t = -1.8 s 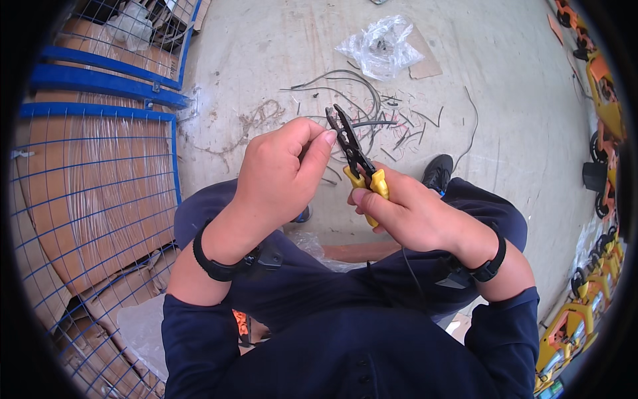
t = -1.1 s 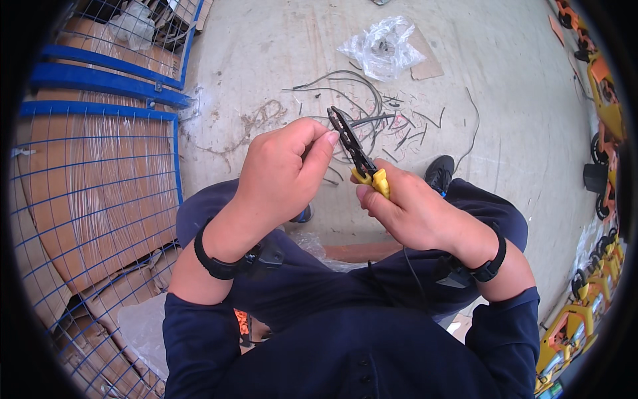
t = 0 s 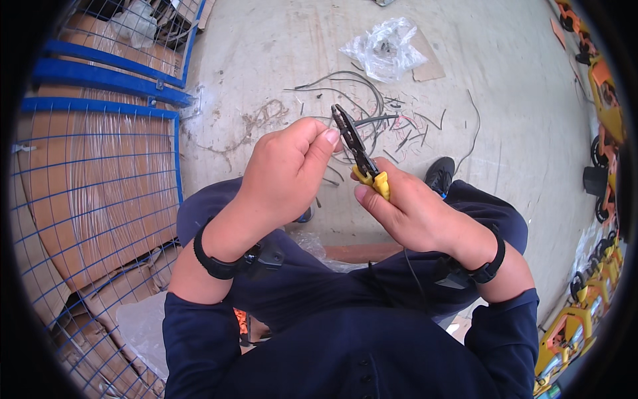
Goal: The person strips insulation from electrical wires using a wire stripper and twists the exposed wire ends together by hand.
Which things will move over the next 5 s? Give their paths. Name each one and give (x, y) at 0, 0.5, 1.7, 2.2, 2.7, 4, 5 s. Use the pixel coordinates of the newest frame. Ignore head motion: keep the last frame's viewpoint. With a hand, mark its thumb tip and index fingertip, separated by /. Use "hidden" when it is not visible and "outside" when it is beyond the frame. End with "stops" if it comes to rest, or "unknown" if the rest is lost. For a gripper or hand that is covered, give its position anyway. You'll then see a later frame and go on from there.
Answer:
yellow-handled wire stripper: (365, 164) (369, 166) (378, 138) stops
dark cable with red inner wire: (340, 128) (340, 129) (316, 117) (357, 149) (361, 152) (333, 173) (294, 138)
left hand: (330, 134)/(331, 148) (331, 132)/(332, 151) (308, 126)/(309, 128) (349, 153)/(349, 148) (354, 154)/(351, 156) (314, 176)/(315, 172) (278, 139)/(281, 137)
right hand: (358, 191)/(368, 171) (361, 189)/(374, 180) (353, 192)/(358, 188) (369, 154)/(358, 177) (371, 163)/(366, 158) (439, 183)/(437, 175) (450, 165)/(441, 156)

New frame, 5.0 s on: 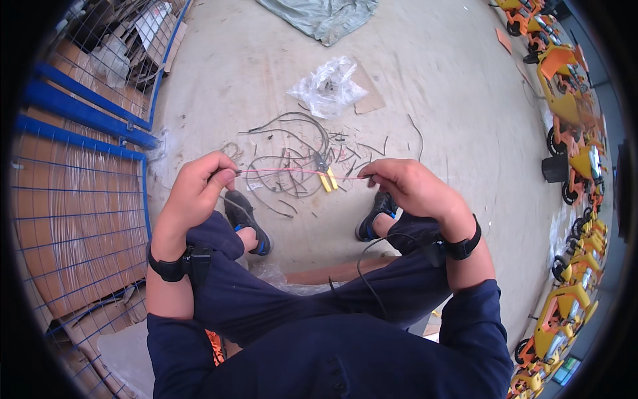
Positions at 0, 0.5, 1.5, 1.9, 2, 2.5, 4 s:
dark cable with red inner wire: (241, 173) (307, 208) (249, 229) (203, 173) (211, 165) (256, 139) (236, 153)
left hand: (229, 174)/(232, 172) (294, 220)/(301, 209) (232, 233)/(235, 238) (195, 174)/(207, 184) (203, 166)/(217, 175) (241, 137)/(263, 145) (227, 168)/(232, 156)
right hand: (374, 180)/(366, 174) (340, 209)/(342, 203) (451, 216)/(447, 215) (440, 137)/(433, 143) (420, 131)/(413, 132) (255, 220)/(245, 198) (323, 190)/(332, 180)

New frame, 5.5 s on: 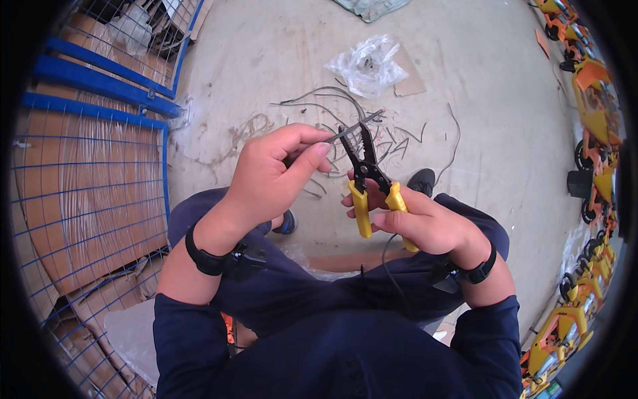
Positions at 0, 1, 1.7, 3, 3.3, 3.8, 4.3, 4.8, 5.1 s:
dark cable with red inner wire: (331, 140) (336, 149) stops
left hand: (321, 151)/(330, 139) (328, 159)/(328, 156) (329, 162)/(327, 161) (326, 155)/(327, 155) (326, 155)/(325, 161) (328, 158)/(328, 163) (328, 159)/(327, 164) (328, 158)/(326, 160) (328, 157)/(327, 156)
right hand: (374, 216)/(350, 196) (368, 214)/(348, 192) (369, 218)/(348, 185) (373, 205)/(359, 178) (371, 208)/(355, 180) (368, 210)/(351, 181) (366, 213)/(354, 170) (362, 201)/(350, 175) (349, 190)/(352, 190)

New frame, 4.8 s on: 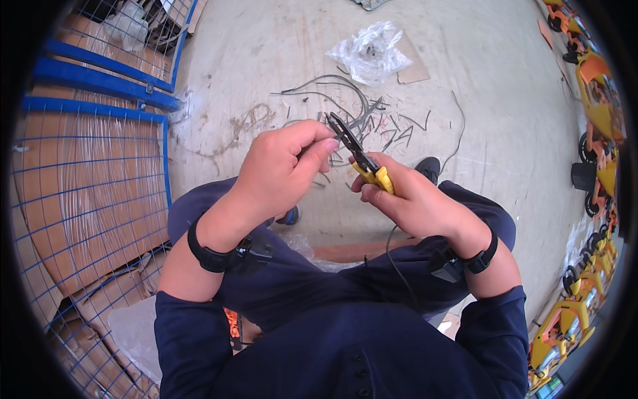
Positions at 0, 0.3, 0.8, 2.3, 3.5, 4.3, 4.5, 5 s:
yellow-handled wire stripper: (366, 164) (365, 163) (364, 159) (358, 168) (358, 169) (353, 169) (362, 148) (360, 140)
dark cable with red inner wire: (339, 139) (338, 136) (335, 132) (338, 133) (334, 134) (318, 111) (323, 117) (311, 132)
left hand: (331, 145)/(330, 148) (332, 144)/(331, 144) (329, 142)/(327, 135) (330, 140)/(326, 146) (325, 141)/(321, 149) (307, 115)/(315, 128) (310, 122)/(314, 129) (301, 137)/(304, 140)
right hand: (367, 190)/(355, 163) (354, 178)/(356, 179) (351, 175)/(361, 173) (350, 184)/(362, 192) (349, 184)/(365, 186) (348, 182)/(359, 182) (354, 158)/(369, 164) (352, 152)/(372, 142)

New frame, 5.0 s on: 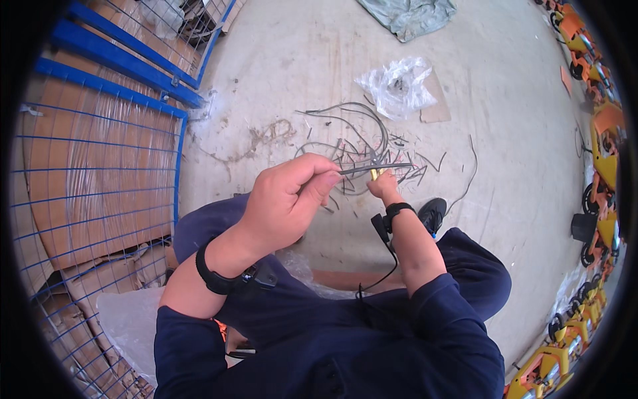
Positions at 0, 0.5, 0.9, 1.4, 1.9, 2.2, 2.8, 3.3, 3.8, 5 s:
dark cable with red inner wire: (345, 172) (390, 186) (405, 215) (398, 216) (397, 215) (391, 217) (387, 261) (328, 231) (268, 143) (369, 269)
left hand: (335, 175)/(336, 177) (370, 185)/(369, 178) (393, 216)/(391, 208) (386, 212)/(374, 218) (388, 218)/(386, 220) (380, 217)/(382, 208) (377, 262)/(369, 260) (321, 235)/(311, 228) (249, 135)/(248, 134) (357, 267)/(354, 269)
right hand: (367, 181)/(387, 175) (437, 191)/(425, 184) (414, 228)/(396, 235) (422, 217)/(418, 200) (411, 217)/(412, 210) (404, 226)/(403, 227) (415, 265)/(415, 260) (474, 251)/(475, 245) (493, 208)/(493, 206) (405, 272)/(403, 267)

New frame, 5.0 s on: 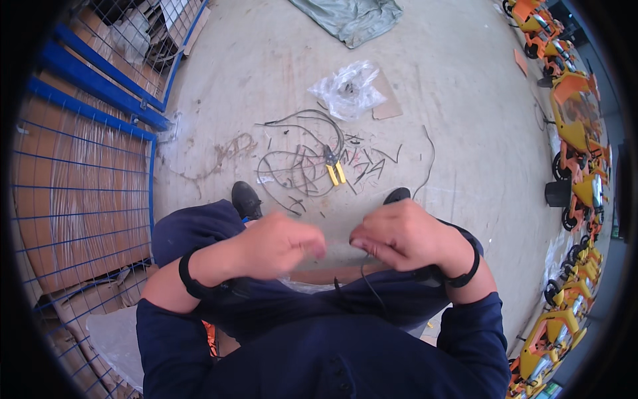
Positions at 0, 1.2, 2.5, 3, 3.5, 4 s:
yellow-handled wire stripper: (333, 166) (333, 166) (333, 166) (333, 166) (331, 163) (337, 150)
dark cable with red inner wire: (329, 246) (275, 217) (318, 201) (241, 145) (231, 139) (254, 131)
left hand: (318, 247)/(317, 251) (274, 224)/(275, 235) (296, 218)/(299, 223) (233, 163)/(247, 166) (223, 161)/(234, 170) (246, 146)/(260, 150)
right hand: (363, 243)/(359, 238) (480, 153)/(470, 153) (477, 114)/(468, 123) (350, 166)/(359, 161) (326, 180)/(336, 167) (348, 171)/(330, 167)

